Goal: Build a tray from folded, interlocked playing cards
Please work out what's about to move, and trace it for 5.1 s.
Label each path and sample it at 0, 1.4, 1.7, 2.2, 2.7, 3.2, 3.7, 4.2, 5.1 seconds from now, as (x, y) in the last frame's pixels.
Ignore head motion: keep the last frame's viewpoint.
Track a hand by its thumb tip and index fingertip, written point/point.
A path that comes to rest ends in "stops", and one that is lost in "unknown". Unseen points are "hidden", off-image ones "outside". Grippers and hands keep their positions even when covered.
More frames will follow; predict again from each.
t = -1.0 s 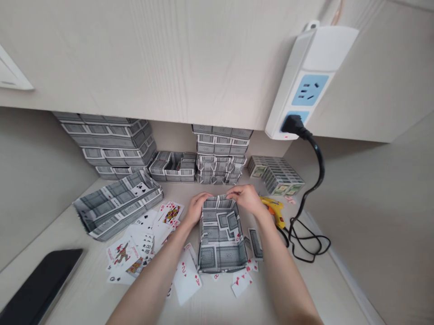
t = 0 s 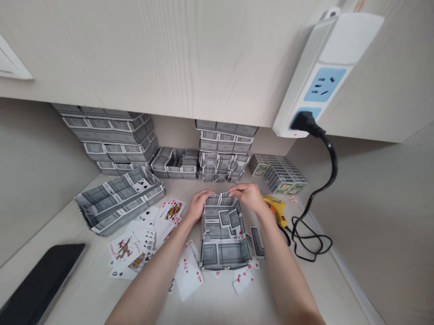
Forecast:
grey playing-card tray: (224, 232) (225, 233) (229, 235) (221, 243) (222, 244) (222, 246) (223, 247) (224, 247) (220, 249)
left hand: (210, 193)/(216, 198) (212, 194)/(218, 197) (213, 204)/(219, 199) (212, 208)/(209, 206) (212, 206)/(211, 205) (213, 207)/(212, 207) (214, 207)/(213, 207) (215, 207)/(212, 206) (216, 209)/(213, 210)
right hand: (234, 192)/(228, 193) (230, 196)/(230, 198) (228, 196)/(225, 196) (221, 198)/(214, 198) (224, 198)/(217, 200) (227, 200)/(219, 204) (223, 202)/(218, 205) (220, 203)/(216, 207) (228, 202)/(222, 204)

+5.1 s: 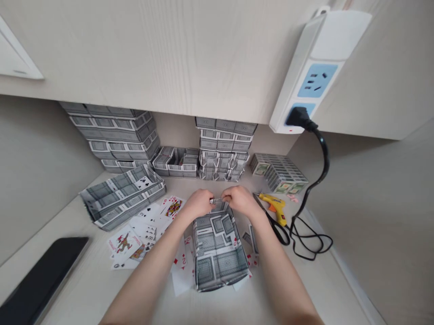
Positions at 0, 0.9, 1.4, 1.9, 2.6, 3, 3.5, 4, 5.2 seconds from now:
grey playing-card tray: (218, 246) (225, 243) (223, 243) (221, 244) (224, 222) (222, 221) (219, 232) (215, 233) (219, 241)
left hand: (215, 206)/(212, 207) (224, 199)/(225, 198) (222, 198)/(223, 199) (223, 207)/(222, 199) (210, 196)/(213, 184) (212, 185)/(216, 191) (211, 194)/(217, 196) unknown
right hand: (228, 199)/(222, 201) (227, 203)/(228, 201) (226, 204)/(228, 202) (227, 203)/(226, 200) (225, 203)/(220, 199) (226, 204)/(223, 203) (225, 208)/(214, 201) (222, 189)/(217, 201) (216, 194)/(222, 208)

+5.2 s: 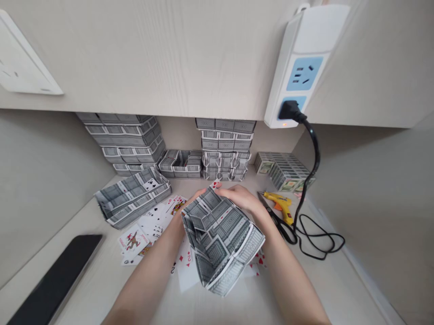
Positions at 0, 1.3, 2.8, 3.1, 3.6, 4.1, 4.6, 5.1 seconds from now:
grey playing-card tray: (221, 238) (228, 223) (234, 203) (237, 202) (238, 199) (239, 200) (241, 204) (242, 202)
left hand: (211, 189)/(221, 191) (210, 186)/(216, 182) (209, 185)/(212, 179) (211, 189)/(213, 180) (216, 201)/(218, 184) (216, 206)/(219, 191) (217, 205)/(220, 197) (214, 202)/(216, 190)
right hand: (218, 192)/(224, 206) (234, 185)/(234, 192) (207, 211)/(208, 210) (212, 204)/(213, 208) (221, 204)/(224, 214) (225, 205)/(227, 212) (219, 200)/(217, 202) (222, 228)/(223, 210)

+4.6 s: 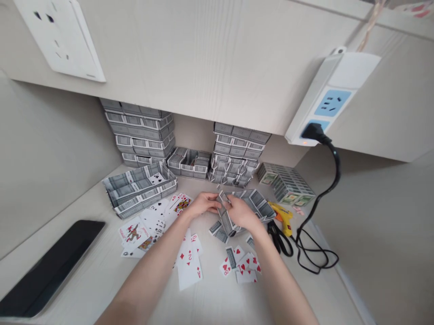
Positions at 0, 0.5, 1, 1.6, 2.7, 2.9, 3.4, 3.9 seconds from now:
grey playing-card tray: (245, 209) (248, 208) (236, 206) stops
left hand: (222, 207)/(225, 200) (219, 204)/(221, 193) (212, 179)/(222, 169) (222, 228)/(226, 229) (227, 230)/(232, 227) (227, 229)/(232, 229) (227, 229)/(231, 231) (221, 228)/(220, 223)
right hand: (225, 203)/(223, 205) (226, 231)/(227, 213) (243, 235)/(234, 236) (244, 231)/(240, 228) (241, 231)/(237, 230) (238, 234)/(234, 232) (236, 233)/(234, 233) (238, 232)/(235, 229)

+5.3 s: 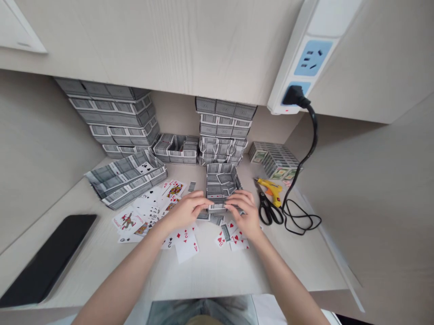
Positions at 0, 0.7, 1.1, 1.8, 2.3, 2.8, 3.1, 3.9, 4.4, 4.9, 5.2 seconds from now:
grey playing-card tray: (222, 186) (217, 193) (215, 196) (212, 207) (212, 207) (212, 210) stops
right hand: (229, 206)/(226, 204) (234, 207)/(231, 194) (247, 197)/(252, 185) (237, 199)/(238, 188) (244, 200)/(241, 190) (247, 197)/(243, 191) (226, 180)/(222, 168) (216, 180)/(208, 182) (215, 180)/(209, 179) (217, 178)/(211, 179) (219, 178)/(211, 178)

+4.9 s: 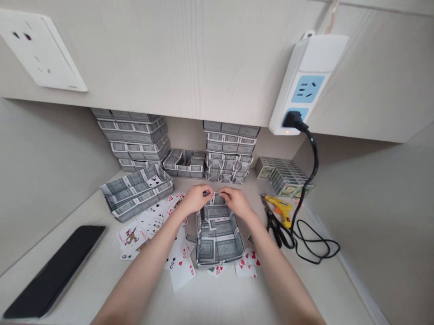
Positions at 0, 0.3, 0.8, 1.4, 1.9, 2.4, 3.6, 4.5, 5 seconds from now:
folded grey playing card: (220, 198) (220, 197) (231, 182) (229, 190) (221, 195) (220, 197) stops
right hand: (222, 194)/(217, 195) (225, 194)/(217, 194) (236, 183)/(231, 182) (235, 190)/(228, 188) (227, 192)/(220, 191) (224, 194)/(218, 194) (226, 195)/(217, 195) (225, 198)/(220, 194) (226, 195)/(224, 196)

